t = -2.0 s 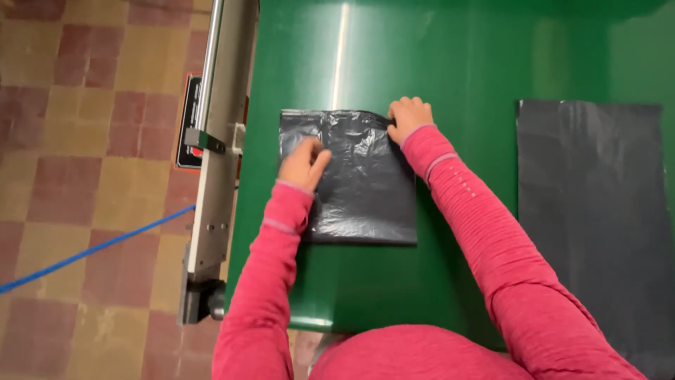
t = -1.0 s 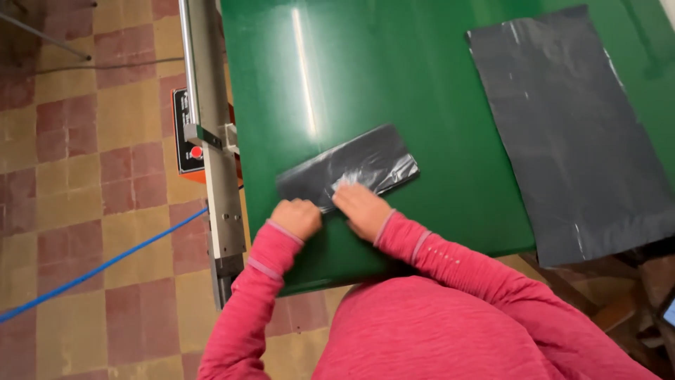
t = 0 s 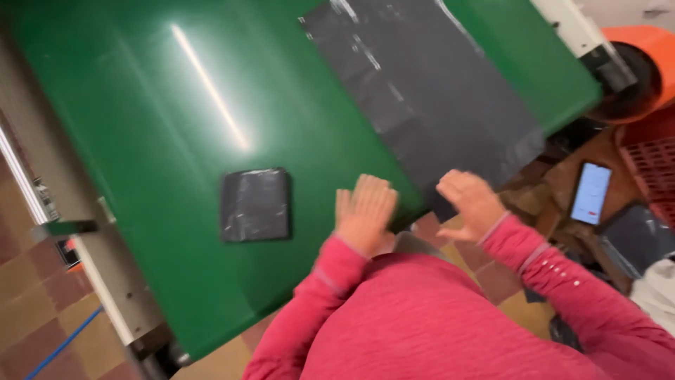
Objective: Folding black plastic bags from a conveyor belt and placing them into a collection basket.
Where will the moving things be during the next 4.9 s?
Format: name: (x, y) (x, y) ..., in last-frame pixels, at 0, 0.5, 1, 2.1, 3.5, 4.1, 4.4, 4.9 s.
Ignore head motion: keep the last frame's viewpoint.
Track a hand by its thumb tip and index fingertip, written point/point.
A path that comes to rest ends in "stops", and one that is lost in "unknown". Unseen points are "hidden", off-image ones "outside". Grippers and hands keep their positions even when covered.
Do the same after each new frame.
black plastic bag: (427, 95) (408, 107) (395, 104) (410, 109) (270, 193) (271, 201) (440, 215) (610, 254)
left hand: (386, 232)/(384, 192) (429, 179)/(429, 171) (330, 65)/(316, 69) (391, 160)/(389, 145) (236, 198)/(218, 200) (261, 195)/(245, 193) (461, 219)/(472, 202) (551, 238)/(560, 225)
right hand: (441, 231)/(440, 185) (533, 136)/(525, 126) (408, 16)/(407, 2) (440, 136)/(427, 121) (279, 198)/(276, 176) (280, 206)/(287, 160) (459, 220)/(461, 196) (647, 263)/(656, 258)

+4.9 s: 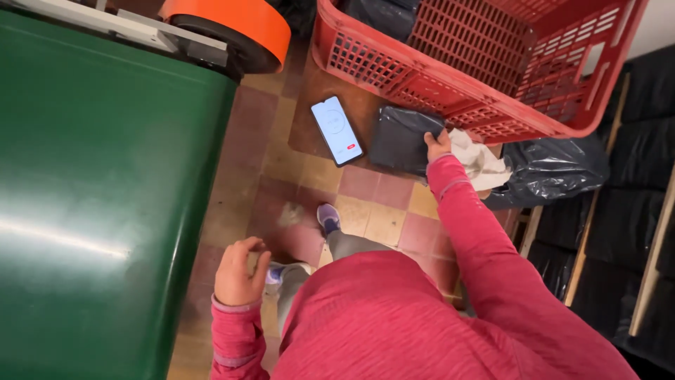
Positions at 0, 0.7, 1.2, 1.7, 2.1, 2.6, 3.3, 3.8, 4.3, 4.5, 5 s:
black plastic bag: (405, 139) (408, 122) stops
black plastic bag: hidden hidden hidden hidden outside outside (50, 185) outside outside (17, 223) (87, 187)
left hand: (266, 254)/(257, 242) (230, 304)/(219, 299) (189, 372)/(176, 370) outside (163, 339)/(110, 333) (157, 297)/(147, 293) outside outside (29, 305)/outside (84, 281)/(73, 284) (25, 210)/(59, 219)
right hand: (427, 132)/(432, 120) (340, 168)/(349, 136) (320, 129)/(345, 99) (213, 271)/(193, 239) (180, 306)/(129, 285) (211, 188)/(180, 182) outside outside (86, 192)/(62, 194) (99, 249)/(54, 250) (148, 183)/(137, 176)

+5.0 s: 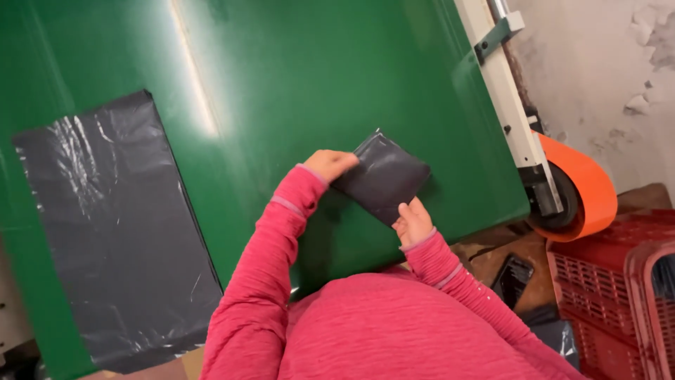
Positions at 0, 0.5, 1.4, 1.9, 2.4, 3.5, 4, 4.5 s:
black plastic bag: (116, 232) (116, 232) (111, 224) (141, 169) (132, 179) (168, 218) (184, 201) (304, 187)
left hand: (352, 157)/(347, 172) (252, 250)/(238, 247) outside (58, 163)/(32, 148) (60, 163)/(79, 155) (109, 227)/(131, 239) (127, 201)/(109, 198) (251, 198)/(245, 194)
right hand: (400, 204)/(396, 191) (327, 259)/(323, 241) (169, 235)/(172, 228) (125, 106)/(124, 92) (109, 135)/(97, 129) (158, 264)/(153, 254) (203, 207)/(202, 204) (320, 206)/(349, 194)

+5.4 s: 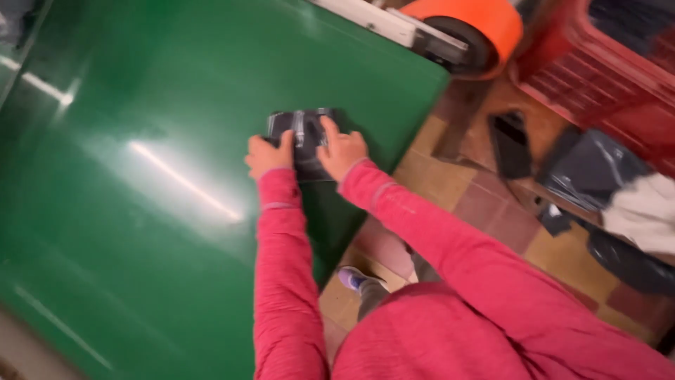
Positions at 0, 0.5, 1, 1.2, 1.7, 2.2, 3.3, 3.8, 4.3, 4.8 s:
black plastic bag: (306, 142) (404, 130) (608, 187) (592, 184) (591, 168) (591, 168) hidden hidden hidden hidden
black plastic bag: hidden hidden hidden hidden hidden (151, 133) (229, 161) (243, 143) (236, 145) (255, 179)
left hand: (290, 133)/(259, 139) (415, 127)/(420, 112) (548, 193)/(553, 163) (540, 182)/(546, 170) (516, 218)/(512, 214) (351, 283)/(332, 267) (191, 183)/(186, 179) (192, 168)/(192, 177) (204, 158)/(186, 162) (215, 222)/(231, 205)
right hand: (320, 148)/(323, 117) (427, 130)/(429, 91) (637, 192)/(640, 184) (624, 189)/(626, 182) (628, 175)/(671, 167) (351, 264)/(332, 236) (242, 82)/(240, 75) (225, 96)/(212, 81) (223, 100)/(214, 89) (299, 157)/(289, 156)

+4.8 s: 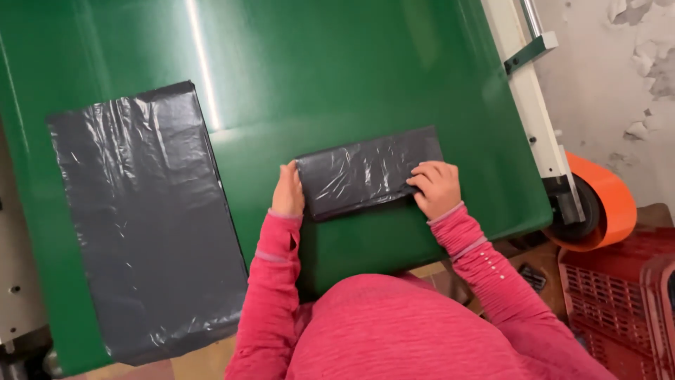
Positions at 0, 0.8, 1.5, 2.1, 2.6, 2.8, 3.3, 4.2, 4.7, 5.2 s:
black plastic bag: (367, 172) (388, 170) (391, 165) stops
black plastic bag: (146, 222) (146, 222) (146, 222) (158, 237) (144, 189) (178, 164) (186, 165) (152, 204) (208, 191) (221, 191)
left hand: (286, 166)/(300, 159) (363, 153)/(361, 175) (238, 269)/(233, 275) (122, 369)/(126, 365) outside/(17, 237) (50, 151)/(51, 142) (87, 140)/(53, 120) (81, 256)/(55, 239) (145, 195)/(168, 211) (168, 197)/(153, 192)
right hand: (414, 187)/(411, 181) (402, 207)/(398, 198) (328, 279)/(323, 259) (233, 337)/(204, 333) (210, 223)/(209, 214) (188, 118)/(188, 109) (179, 101)/(185, 83) (178, 230)/(165, 227) (205, 236)/(197, 229) (231, 199)/(234, 198)

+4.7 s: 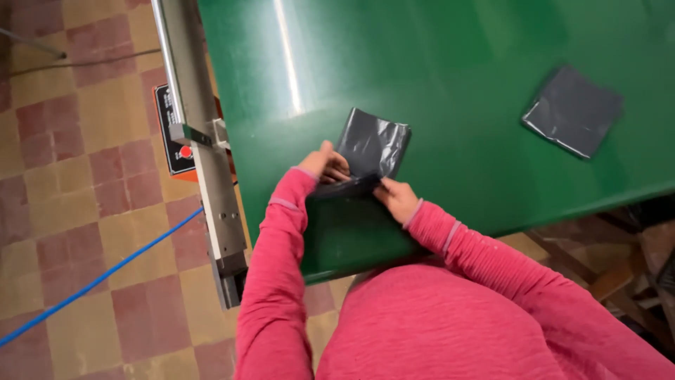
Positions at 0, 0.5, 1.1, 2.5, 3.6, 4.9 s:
black plastic bag: (365, 156) (379, 155) (589, 110) outside hidden hidden
black plastic bag: hidden hidden hidden hidden (347, 116) (358, 158)
left hand: (330, 151)/(342, 168) (367, 146)/(356, 141) (588, 82)/(569, 83) outside (394, 268)/(381, 235) (284, 126)/(274, 128)
right hand: (377, 191)/(369, 185) (395, 160)/(392, 161) (626, 105)/(661, 91) outside (437, 260)/(425, 222) (368, 99)/(368, 84)

